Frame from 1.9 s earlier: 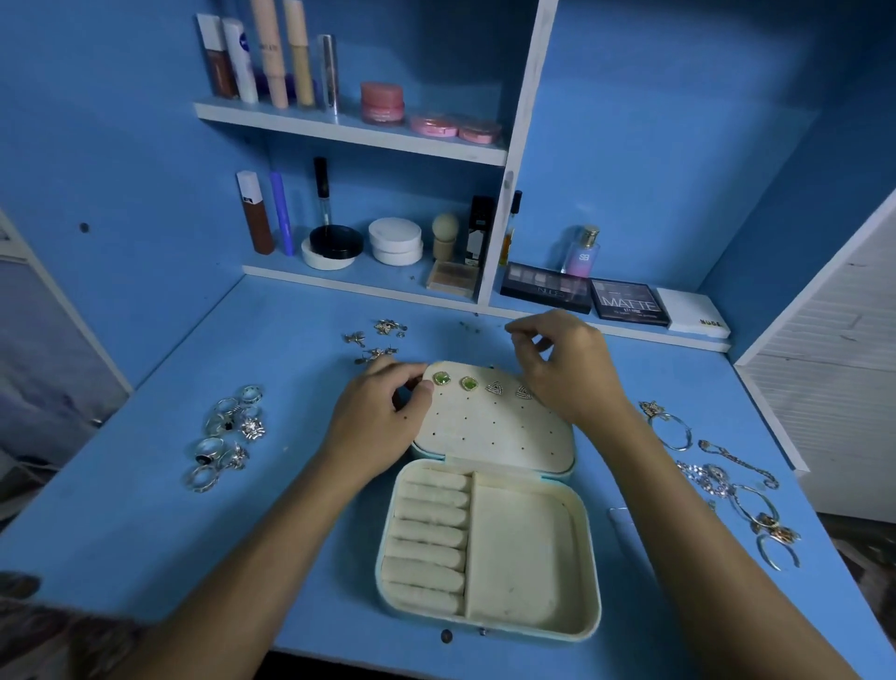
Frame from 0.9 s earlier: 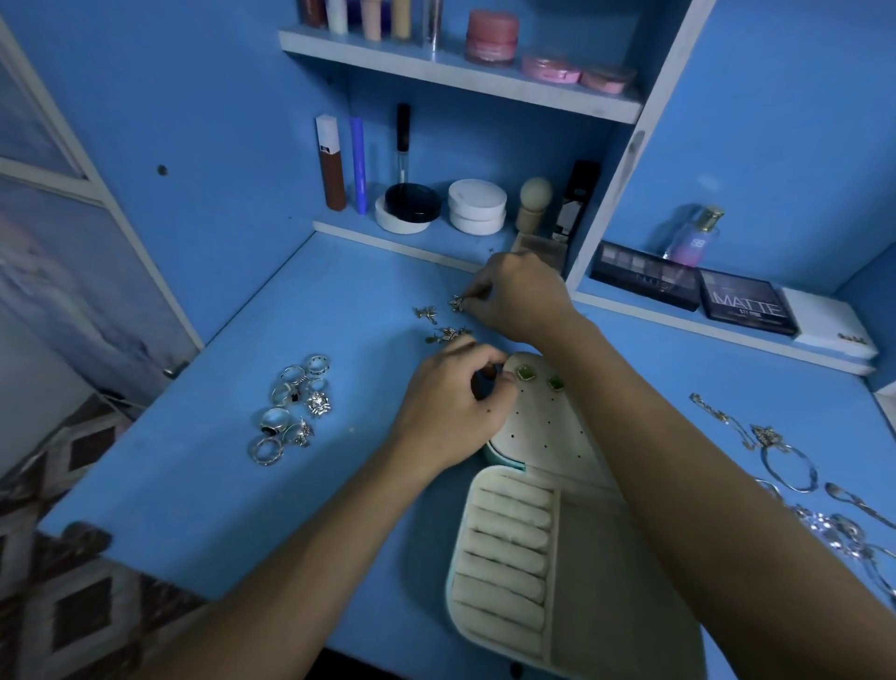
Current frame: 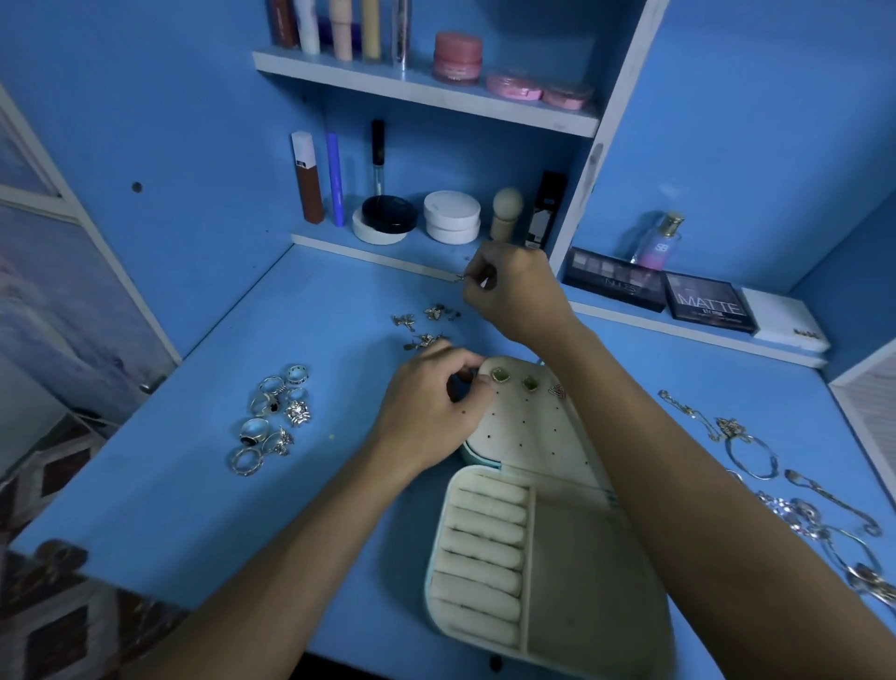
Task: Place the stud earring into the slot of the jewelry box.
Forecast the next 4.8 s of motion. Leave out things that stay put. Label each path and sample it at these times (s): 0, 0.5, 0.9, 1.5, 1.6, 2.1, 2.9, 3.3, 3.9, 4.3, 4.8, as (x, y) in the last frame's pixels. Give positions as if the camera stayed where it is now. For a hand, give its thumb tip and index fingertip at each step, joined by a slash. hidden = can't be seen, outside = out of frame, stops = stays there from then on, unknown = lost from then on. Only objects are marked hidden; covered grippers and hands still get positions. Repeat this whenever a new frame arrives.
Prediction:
star-shaped stud earring: (466, 276) (550, 297) (628, 339) (665, 380) (658, 383) (659, 397) (638, 397) (636, 396) (632, 393) stops
left hand: (486, 377)/(490, 377) (485, 378)/(490, 374) (479, 376)/(489, 369) (480, 376)/(492, 370) (481, 377)/(493, 370) (479, 373)/(493, 364) (491, 371)/(502, 350) (489, 370)/(497, 348) (486, 370)/(499, 350) (485, 371)/(497, 351) (496, 316)/(510, 309)
right hand: (475, 283)/(475, 283) (564, 305)/(546, 290) (635, 357)/(622, 334) (656, 384)/(653, 360) (653, 388)/(657, 384) (659, 399)/(661, 401) (646, 402)/(642, 400) (647, 396)/(642, 400) (638, 388)/(648, 366) (638, 393)/(633, 390) (629, 391)/(636, 384)

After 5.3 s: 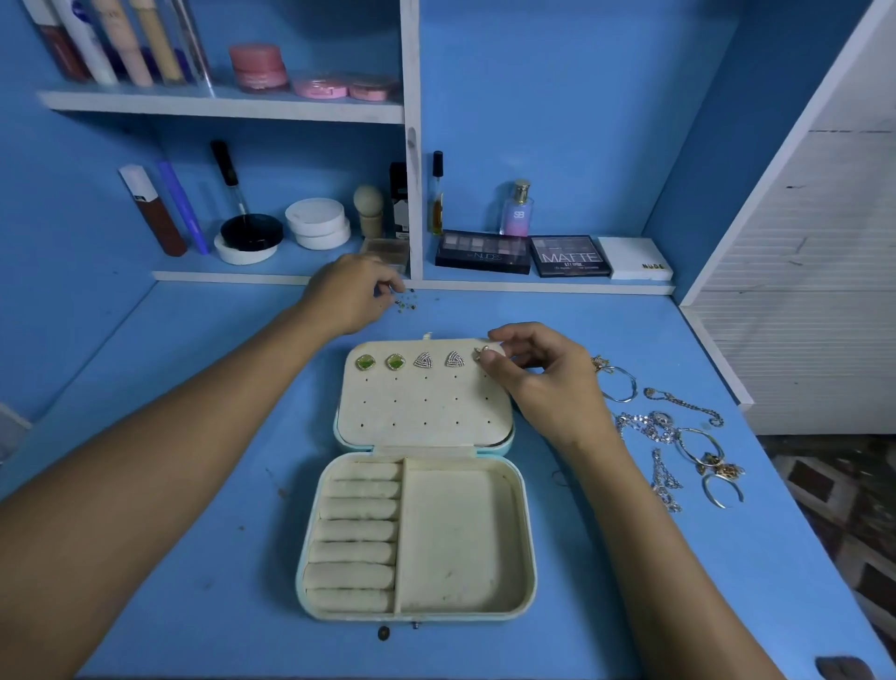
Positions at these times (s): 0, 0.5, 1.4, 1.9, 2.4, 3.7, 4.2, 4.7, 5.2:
cream perforated earring panel of the jewelry box: (424, 393) (424, 392) (424, 393) (424, 391) (424, 386) (419, 479) (420, 484) (420, 485) (420, 491)
tiny metal earring back: hidden (396, 302) (392, 305) (386, 297) hidden (505, 462) (517, 484) (519, 487) (518, 495)
left hand: (388, 298)/(399, 291) (388, 297)/(397, 295) (385, 303)/(390, 300) (373, 293)/(378, 299) (381, 268)/(384, 275) (504, 449)/(505, 468) (518, 477)/(523, 491) (517, 479)/(525, 492) (522, 489)/(523, 502)
right hand: (482, 352)/(489, 340) (481, 349)/(489, 335) (481, 351)/(492, 335) (483, 348)/(494, 333) (494, 353)/(498, 345) (514, 487)/(543, 478) (514, 489)/(538, 481) stops

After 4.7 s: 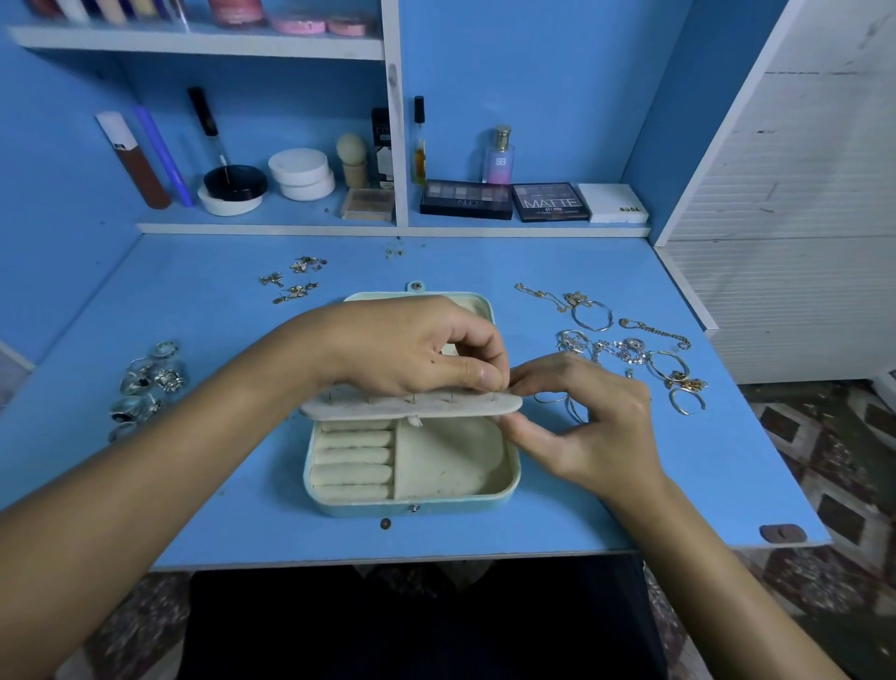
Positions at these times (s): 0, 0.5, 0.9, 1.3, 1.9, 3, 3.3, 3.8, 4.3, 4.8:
cream perforated earring panel of the jewelry box: (413, 401) (414, 405) (414, 405) (412, 407) (414, 400) (419, 322) (421, 331) (424, 332) (418, 337) (418, 337)
left hand: (501, 381)/(507, 391) (505, 388)/(506, 398) (504, 387)/(498, 398) (502, 390)/(497, 399) (497, 387)/(497, 392) (333, 290)/(344, 299) (337, 309)/(346, 313) stops
right hand: (501, 395)/(517, 391) (501, 395)/(516, 391) (501, 395)/(518, 389) (500, 395)/(516, 393) (498, 393)/(516, 388) (471, 283)/(482, 275) (470, 289)/(477, 290) (461, 256)/(455, 263) (335, 240)/(336, 240) (276, 261)/(274, 259)

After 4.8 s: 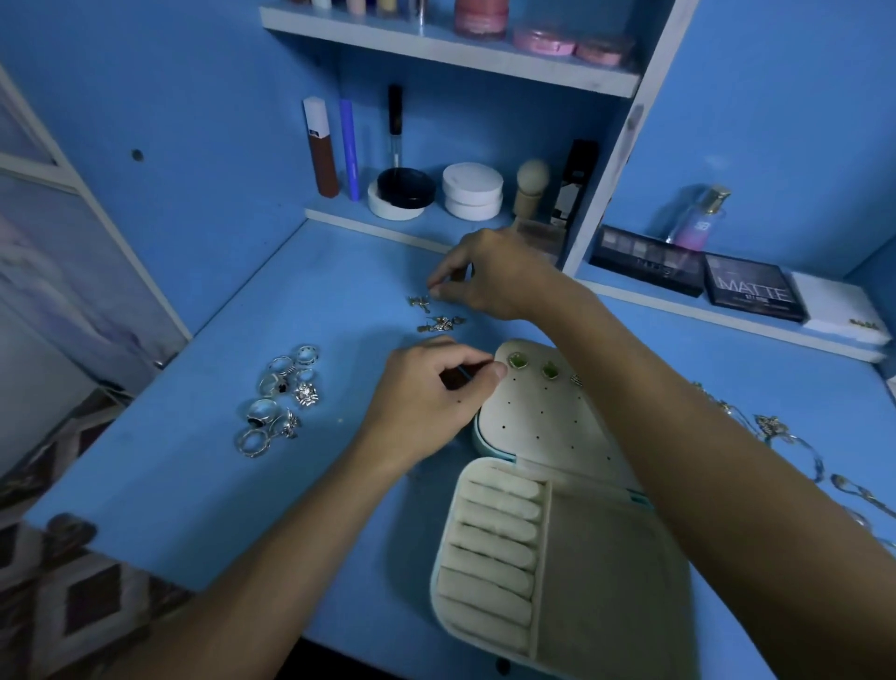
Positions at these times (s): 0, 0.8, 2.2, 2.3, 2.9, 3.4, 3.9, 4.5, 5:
star-shaped stud earring: (421, 301) (423, 303) (468, 262) (486, 262) (657, 329) (699, 394) (669, 412) (649, 415) (642, 415)
right hand: (432, 288)/(429, 283) (444, 288)/(425, 290) (482, 256)/(471, 257) (493, 254)/(486, 257) (641, 334)/(652, 321) (691, 403)/(716, 366) (670, 427)/(668, 415) (650, 430)/(653, 410) (650, 425)/(644, 407)

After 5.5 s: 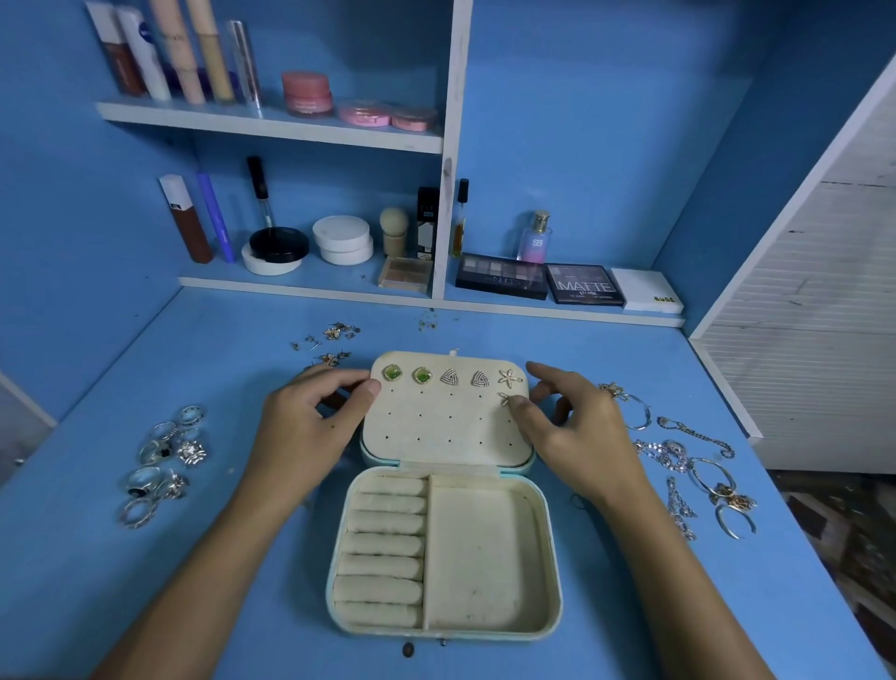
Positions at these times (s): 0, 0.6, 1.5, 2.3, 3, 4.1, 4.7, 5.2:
cream perforated earring panel of the jewelry box: (448, 408) (447, 410) (445, 411) (445, 411) (444, 408) (448, 443) (441, 492) (441, 494)
star-shaped stud earring: (508, 400) (505, 399) (504, 400) (505, 399) (507, 399) (533, 458) hidden hidden
tiny metal earring back: hidden hidden hidden (453, 328) hidden (474, 343) (512, 440) (532, 487)
left hand: (371, 385)/(378, 379) (370, 360)/(380, 357) (418, 304)/(433, 302) (455, 321)/(455, 320) (447, 312)/(449, 311) (468, 347)/(475, 335) (509, 442)/(517, 431) (526, 486)/(540, 481)
right hand: (516, 395)/(523, 363) (513, 392)/(513, 381) (510, 393)/(515, 385) (511, 393)/(516, 385) (512, 394)/(515, 381) (532, 462)/(556, 456) (540, 509)/(556, 502) (538, 506)/(554, 503)

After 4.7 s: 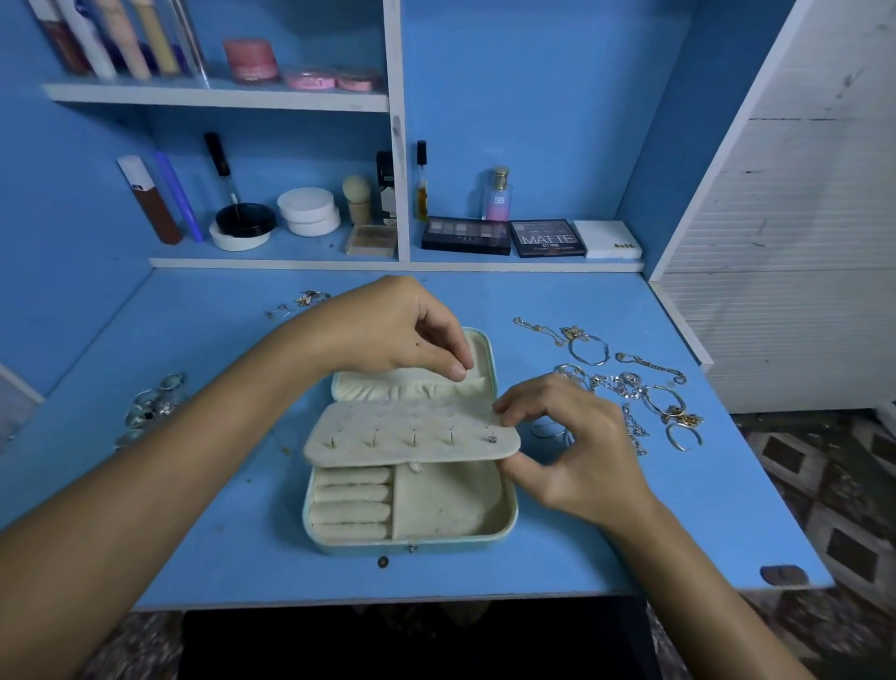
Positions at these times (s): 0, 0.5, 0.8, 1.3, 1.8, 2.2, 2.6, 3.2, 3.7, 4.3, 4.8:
cream perforated earring panel of the jewelry box: (412, 432) (412, 434) (412, 433) (411, 434) (411, 434) (411, 435) (412, 433) (412, 440) (410, 434) (410, 354) (413, 354)
tiny metal earring back: (468, 373) (485, 412) (486, 421) (492, 422) (493, 423) (492, 426) (494, 423) hidden hidden hidden hidden
left hand: (464, 375)/(471, 365) (480, 411)/(492, 405) (484, 418)/(494, 415) (490, 419)/(500, 415) (490, 419)/(500, 417) (492, 423)/(499, 420) (493, 416)/(500, 417) (491, 425)/(492, 428) (488, 419)/(494, 424) (343, 289)/(364, 302) (338, 345)/(345, 339)
right hand: (497, 434)/(509, 424) (495, 431)/(508, 426) (494, 429)/(507, 425) (491, 429)/(506, 427) (491, 430)/(506, 426) (489, 430)/(505, 428) (492, 429)/(507, 428) (488, 432)/(505, 430) (491, 425)/(505, 427) (476, 357)/(501, 324) (492, 323)/(479, 320)

